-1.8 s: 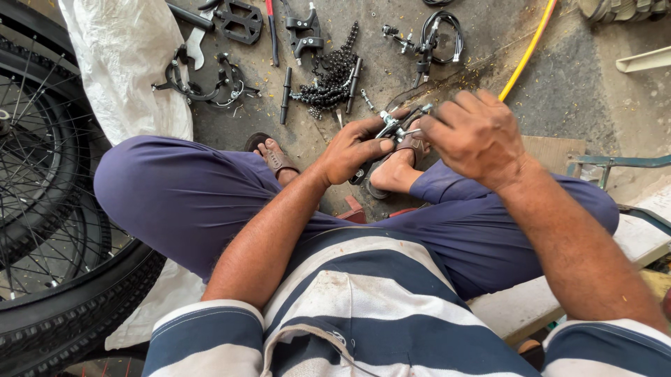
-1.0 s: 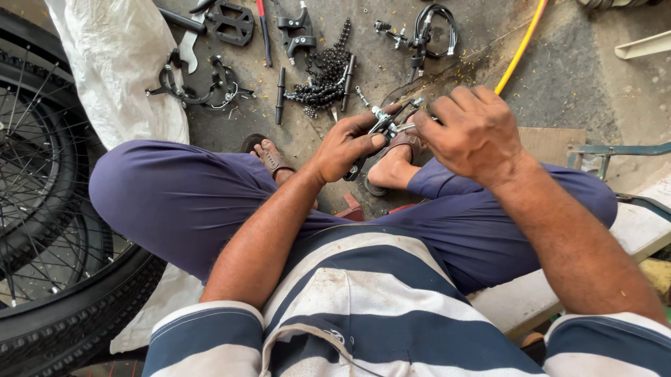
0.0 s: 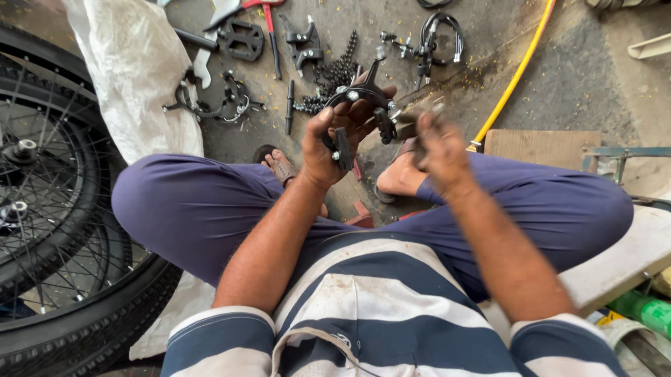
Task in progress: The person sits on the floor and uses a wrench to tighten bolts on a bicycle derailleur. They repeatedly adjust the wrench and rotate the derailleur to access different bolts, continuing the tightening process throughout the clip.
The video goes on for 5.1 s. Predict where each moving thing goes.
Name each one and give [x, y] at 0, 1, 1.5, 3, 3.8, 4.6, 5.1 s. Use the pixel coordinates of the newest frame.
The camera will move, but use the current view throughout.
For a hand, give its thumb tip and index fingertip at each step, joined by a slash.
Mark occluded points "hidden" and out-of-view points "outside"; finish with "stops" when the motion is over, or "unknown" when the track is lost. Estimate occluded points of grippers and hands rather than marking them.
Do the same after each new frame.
black and silver brake caliper: [359, 105] [369, 121] [367, 154] [381, 135] [369, 132] [367, 136] [368, 140]
small silver open-end wrench: [419, 113] [399, 133] [424, 153] [399, 149] [382, 135] [390, 137] [381, 145]
left hand: [331, 114]/[370, 78] [383, 146]/[371, 126] [366, 177]/[371, 156] [381, 164]/[373, 110] [367, 126]/[370, 105] [366, 118]/[380, 113] [364, 118]/[378, 122]
right hand: [421, 117]/[409, 122] [399, 134]/[399, 128] [427, 162]/[432, 155] [398, 145]/[401, 129] [379, 141]/[386, 110] [384, 135]/[386, 121] [370, 139]/[381, 129]

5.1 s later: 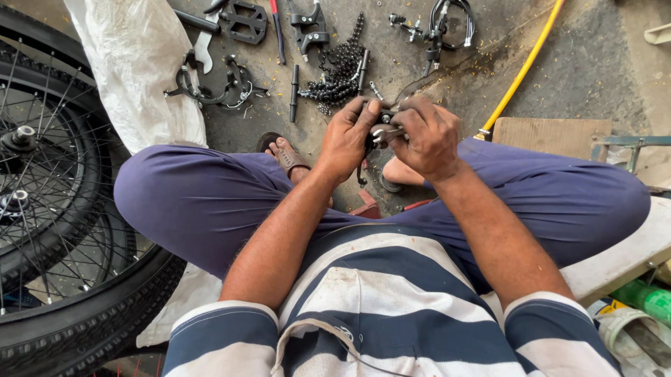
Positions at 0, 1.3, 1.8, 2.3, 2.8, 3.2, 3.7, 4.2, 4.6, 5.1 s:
black and silver brake caliper: [377, 128] [378, 121] [370, 116] [372, 118] [378, 122] [363, 134] [360, 108] [383, 119] [391, 134] [387, 145]
small silver open-end wrench: [392, 133] [397, 103] [395, 125] [392, 114] [404, 127] [431, 119] [394, 126] [395, 126] [408, 132] [388, 161]
left hand: [374, 104]/[388, 109] [382, 105]/[391, 103] [369, 95]/[377, 96] [380, 105]/[385, 106] [374, 96]/[383, 104] [328, 77]/[355, 81] [372, 96]/[370, 97] [382, 137]/[376, 110] [397, 157]/[391, 129] [399, 156]/[393, 129]
right hand: [381, 127]/[393, 116] [415, 114]/[411, 106] [394, 128]/[393, 124] [403, 118]/[414, 108] [401, 134]/[419, 131] [412, 119]/[399, 116] [398, 123]/[393, 117] [398, 128]/[407, 134] [408, 137]/[413, 124] [388, 166]/[390, 137]

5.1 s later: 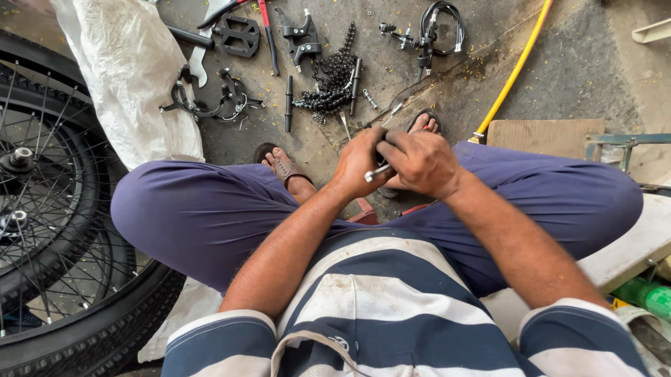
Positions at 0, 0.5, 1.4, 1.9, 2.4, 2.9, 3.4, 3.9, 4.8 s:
black and silver brake caliper: [382, 153] [375, 135] [378, 141] [374, 147] [384, 154] [388, 145] [381, 151] [382, 174] [386, 166]
small silver open-end wrench: [382, 170] [392, 146] [396, 146] [397, 167] [387, 165] [397, 146] [385, 147] [395, 150] [406, 153]
left hand: [394, 164]/[386, 137] [384, 146]/[370, 126] [384, 156]/[373, 132] [381, 171]/[387, 152] [389, 170]/[382, 149] [390, 158]/[383, 137] [395, 167]/[384, 132] [384, 134]/[392, 142] [393, 144]/[392, 146]
right hand: [382, 174]/[383, 145] [396, 147]/[392, 150] [400, 145]/[402, 141] [397, 175]/[415, 162] [395, 161]/[394, 150] [385, 150]/[399, 132] [395, 150]/[397, 133] [394, 155]/[394, 132] [415, 158]/[419, 149]

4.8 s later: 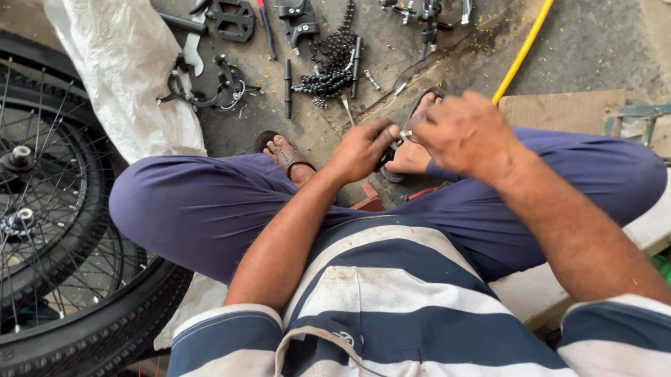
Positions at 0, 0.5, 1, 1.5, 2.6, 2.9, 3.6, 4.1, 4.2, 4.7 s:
black and silver brake caliper: [390, 150] [386, 153] [381, 132] [378, 122] [370, 115] [359, 112] [349, 103] [339, 108] [337, 106] [368, 118]
small silver open-end wrench: [410, 135] [398, 141] [401, 133] [401, 120] [404, 118] [389, 112] [386, 106] [387, 92] [389, 92] [389, 125]
left hand: [396, 127]/[395, 129] [391, 116]/[397, 126] [378, 107]/[389, 116] [370, 97]/[384, 106] [375, 97]/[374, 98] [378, 101]/[379, 101] [377, 97]/[375, 91] [387, 107]/[385, 100] [387, 107]/[384, 101] [367, 92]/[372, 95]
right hand: [419, 140]/[423, 130] [401, 139]/[403, 117] [402, 132]/[401, 115] [410, 124]/[410, 117] [399, 122]/[412, 118] [397, 113]/[409, 102] [392, 109]/[403, 99] [397, 122]/[406, 117] [398, 120]/[407, 117] [384, 109]/[383, 123]

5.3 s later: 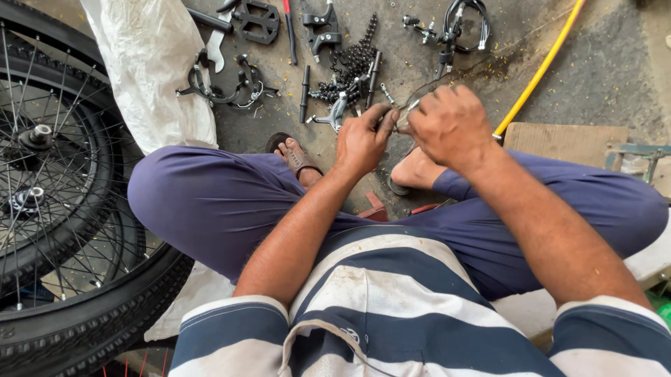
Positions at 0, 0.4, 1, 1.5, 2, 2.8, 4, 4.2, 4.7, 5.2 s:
black and silver brake caliper: [354, 113] [348, 119] [280, 116] [200, 38] stops
small silver open-end wrench: [403, 128] [409, 134] [349, 128] [461, 37] [445, 39] [427, 109] [468, 100] [448, 105] [457, 102] [460, 96]
black and silver brake caliper: [445, 32] [445, 32] [445, 32] [445, 32] [430, 37] [370, 93] [402, 133] stops
left hand: [396, 113]/[392, 110] [396, 120]/[390, 117] [317, 103]/[316, 108] [333, 95]/[307, 70] [360, 92]/[340, 77] [382, 127]/[381, 60] [404, 178]/[416, 105] stops
right hand: [405, 129]/[423, 123] [403, 137]/[423, 132] [361, 123]/[369, 119] [451, 18]/[452, 15] [418, 24]/[415, 21] [422, 115]/[413, 104] [460, 102]/[462, 80] [451, 96]/[462, 98] [446, 101]/[457, 101] [442, 93]/[460, 107]

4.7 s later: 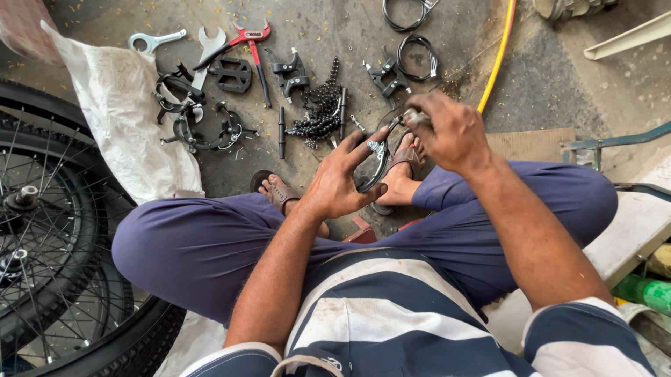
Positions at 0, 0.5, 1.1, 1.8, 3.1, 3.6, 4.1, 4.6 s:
small silver open-end wrench: [416, 118] [418, 113] [401, 134] [399, 140] [396, 146] [419, 135] [408, 141] [397, 147]
black and silver brake caliper: [377, 157] [379, 155] [367, 139] [372, 144] [372, 144] [357, 137] stops
left hand: [381, 193]/[385, 129] [381, 191]/[384, 127] [380, 174]/[373, 118] [382, 177]/[382, 122] [382, 175]/[381, 123] [380, 168]/[365, 114] [378, 165]/[364, 118] [374, 165]/[362, 117]
right hand: [406, 118]/[416, 118] [402, 113]/[420, 123] [420, 138]/[411, 125] [408, 143]/[415, 139] [399, 147]/[402, 152] [405, 136]/[394, 133] [392, 140]/[389, 132] [384, 147]/[391, 137]

